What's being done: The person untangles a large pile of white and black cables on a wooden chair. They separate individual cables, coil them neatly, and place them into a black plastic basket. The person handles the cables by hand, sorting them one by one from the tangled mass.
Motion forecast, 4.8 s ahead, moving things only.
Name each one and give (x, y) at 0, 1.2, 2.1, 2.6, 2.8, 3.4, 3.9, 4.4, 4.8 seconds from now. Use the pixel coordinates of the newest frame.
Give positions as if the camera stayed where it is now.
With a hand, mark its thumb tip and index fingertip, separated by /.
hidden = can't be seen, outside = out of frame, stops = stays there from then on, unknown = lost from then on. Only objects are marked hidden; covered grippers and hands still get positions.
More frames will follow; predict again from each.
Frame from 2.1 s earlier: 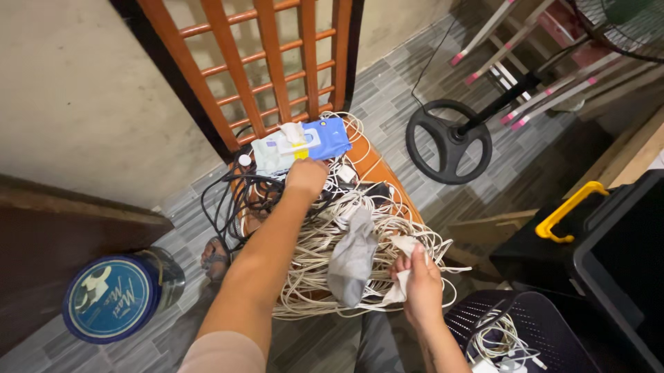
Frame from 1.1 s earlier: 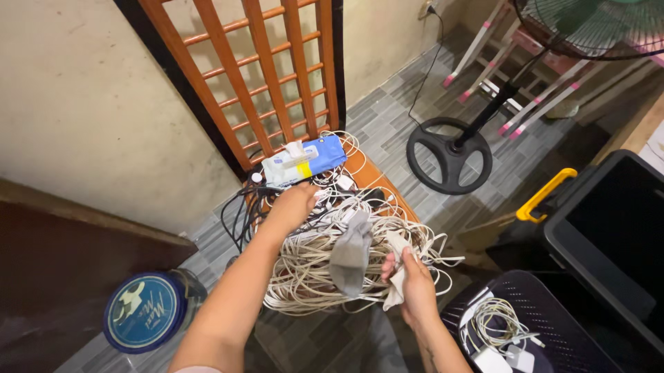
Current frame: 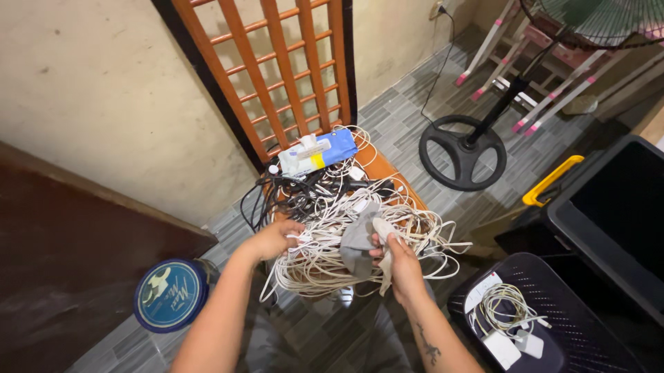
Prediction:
white wet wipe: (386, 252) (361, 258) (364, 271) (378, 245) (339, 265) (340, 224) (348, 220) (357, 216) (364, 213)
short white USB cable: (301, 239) (277, 264) (338, 262) (360, 238) (323, 245) (292, 230) (285, 248) (288, 242) (308, 247)
left hand: (296, 243)/(303, 231) (271, 268)/(276, 257) (328, 232)/(337, 235) (324, 242)/(310, 221) (326, 235)/(332, 223) (279, 213)/(284, 215) (275, 225)/(283, 232) (275, 224)/(284, 226) (301, 229)/(307, 232)
right hand: (392, 235)/(379, 230) (362, 243)/(350, 244) (356, 262)/(353, 258) (380, 236)/(375, 226) (341, 250)/(337, 241) (337, 216)/(337, 210) (337, 170)/(337, 165) (334, 169)/(335, 168) (348, 177)/(350, 174)

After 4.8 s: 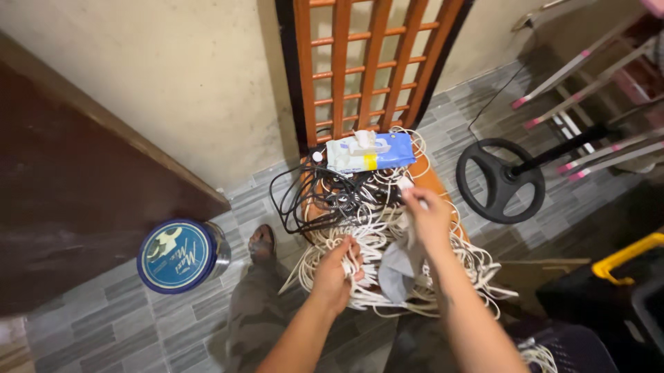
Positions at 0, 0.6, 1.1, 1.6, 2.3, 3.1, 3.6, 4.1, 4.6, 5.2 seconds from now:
white wet wipe: (413, 236) outside outside (468, 371) (423, 344) (382, 356) (321, 337) (301, 335) hidden hidden
short white USB cable: (351, 261) (373, 333) (402, 357) (376, 341) (382, 313) (369, 298) (307, 269) (271, 315) (302, 305) (321, 303)
left hand: (346, 239)/(352, 245) (382, 312)/(389, 302) (421, 364)/(421, 354) (380, 315)/(387, 334) (378, 284)/(394, 283) (377, 282)/(382, 279) (307, 277)/(312, 263) (248, 316)/(259, 312) (307, 317)/(307, 315) (325, 299)/(320, 296)
right hand: (406, 194)/(407, 191) (397, 346)/(397, 337) (460, 336)/(463, 330) (456, 337)/(458, 335) (402, 322)/(405, 317) (401, 296)/(396, 294) (312, 275)/(312, 276) (276, 308)/(274, 310) (311, 299)/(311, 302) (326, 295)/(328, 298)

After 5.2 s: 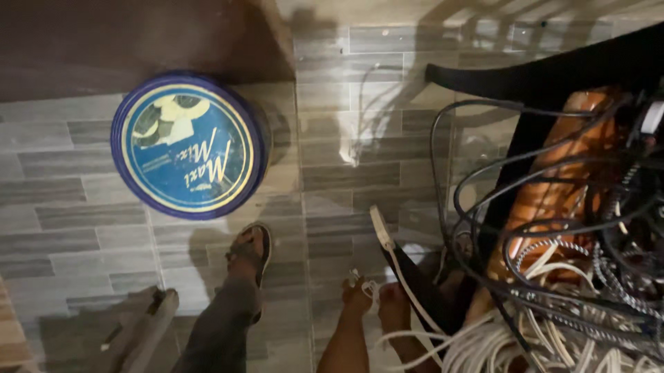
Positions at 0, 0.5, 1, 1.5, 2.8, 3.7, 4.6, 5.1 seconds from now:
short white USB cable: (369, 290) (366, 278) (335, 286) outside outside hidden hidden hidden
left hand: (373, 281)/(367, 270) (357, 256)/(355, 254) (330, 229)/(330, 222) (480, 347)/(469, 315) outside unknown
right hand: (381, 285)/(380, 288) (380, 271)/(376, 274) (348, 289)/(345, 287) outside outside unknown

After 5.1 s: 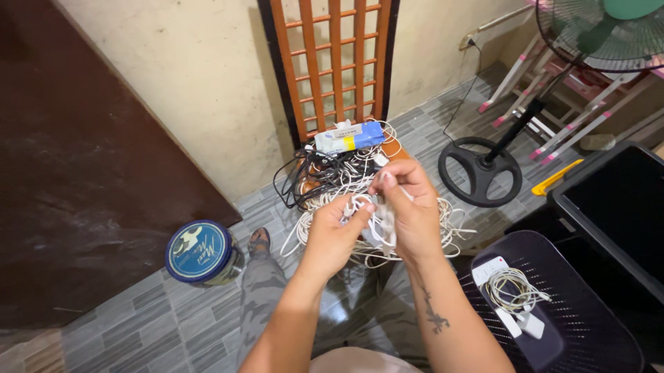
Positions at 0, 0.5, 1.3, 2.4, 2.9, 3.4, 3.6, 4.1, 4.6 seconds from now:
white wet wipe: (388, 218) (373, 190) (352, 173) (365, 227) (382, 201) (374, 192) (367, 192) (356, 191) (356, 191)
short white USB cable: (366, 216) (354, 205) (361, 198) (345, 193) (325, 193) (324, 206) (336, 208) (348, 217) (351, 214)
left hand: (372, 208)/(374, 213) (360, 199)/(359, 198) (373, 198)/(375, 191) (352, 190)/(360, 189) (337, 191)/(340, 195) (335, 202)/(339, 203) (344, 203)/(349, 205) (357, 214)/(361, 218) (361, 215)/(360, 213)
right hand: (387, 176)/(386, 175) (397, 169)/(398, 167) (388, 183)/(385, 181) (361, 195)/(362, 185) (395, 175)/(389, 176) (385, 184)/(390, 175) (375, 196)/(375, 189) (363, 220)/(364, 215) (367, 215)/(367, 211)

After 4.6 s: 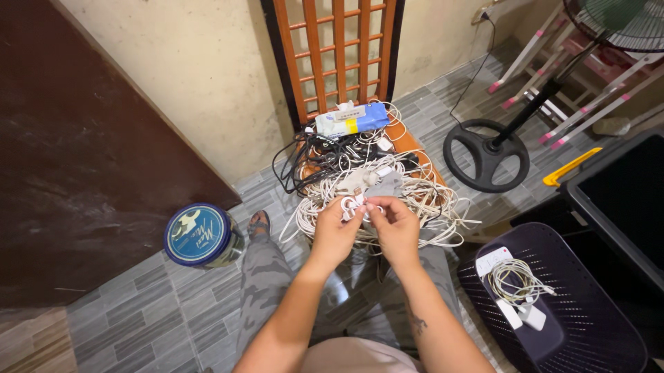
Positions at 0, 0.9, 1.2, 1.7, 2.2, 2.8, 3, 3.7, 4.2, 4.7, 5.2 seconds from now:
short white USB cable: (353, 206) (360, 222) (363, 224) (369, 208) (383, 204) (383, 200) (386, 195) (378, 197) (363, 201) (368, 199) (369, 198)
left hand: (364, 208)/(362, 205) (358, 215)/(363, 223) (370, 217)/(367, 220) (364, 202)/(367, 202) (371, 219)/(380, 202) (373, 219)/(375, 202) (374, 218)/(378, 203) (368, 216)/(369, 204) (360, 205)/(355, 203) (357, 202)/(351, 194) (348, 205)/(362, 192)
right hand: (370, 207)/(370, 202) (367, 234)/(365, 232) (366, 237)/(363, 234) (372, 218)/(368, 216) (385, 207)/(379, 207) (392, 199)/(383, 199) (392, 196)/(386, 194) (382, 196)/(376, 199) (368, 200)/(363, 202) (374, 198)/(371, 192) (372, 202)/(368, 196)

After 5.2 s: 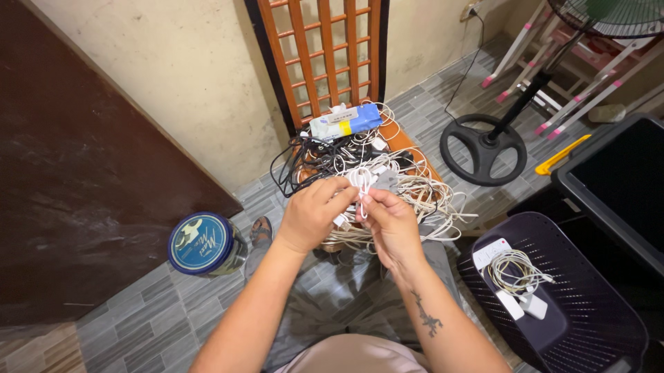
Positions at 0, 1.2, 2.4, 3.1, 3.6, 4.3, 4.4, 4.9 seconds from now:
short white USB cable: (362, 195) (377, 215) (362, 212) (359, 232) (352, 234) (352, 225) (352, 223) (353, 212)
left hand: (342, 202)/(354, 188) (361, 217)/(362, 210) (352, 222)/(350, 218) (347, 232)/(347, 227) (346, 233)/(347, 229) (347, 234)/(346, 229) (346, 230)/(344, 226) (346, 217)/(349, 220)
right hand: (366, 199)/(362, 193) (390, 195)/(368, 207) (365, 218)/(365, 210) (366, 227)/(354, 228) (359, 235)/(355, 228) (359, 231)/(355, 224) (356, 231)/(355, 222) (369, 218)/(363, 208)

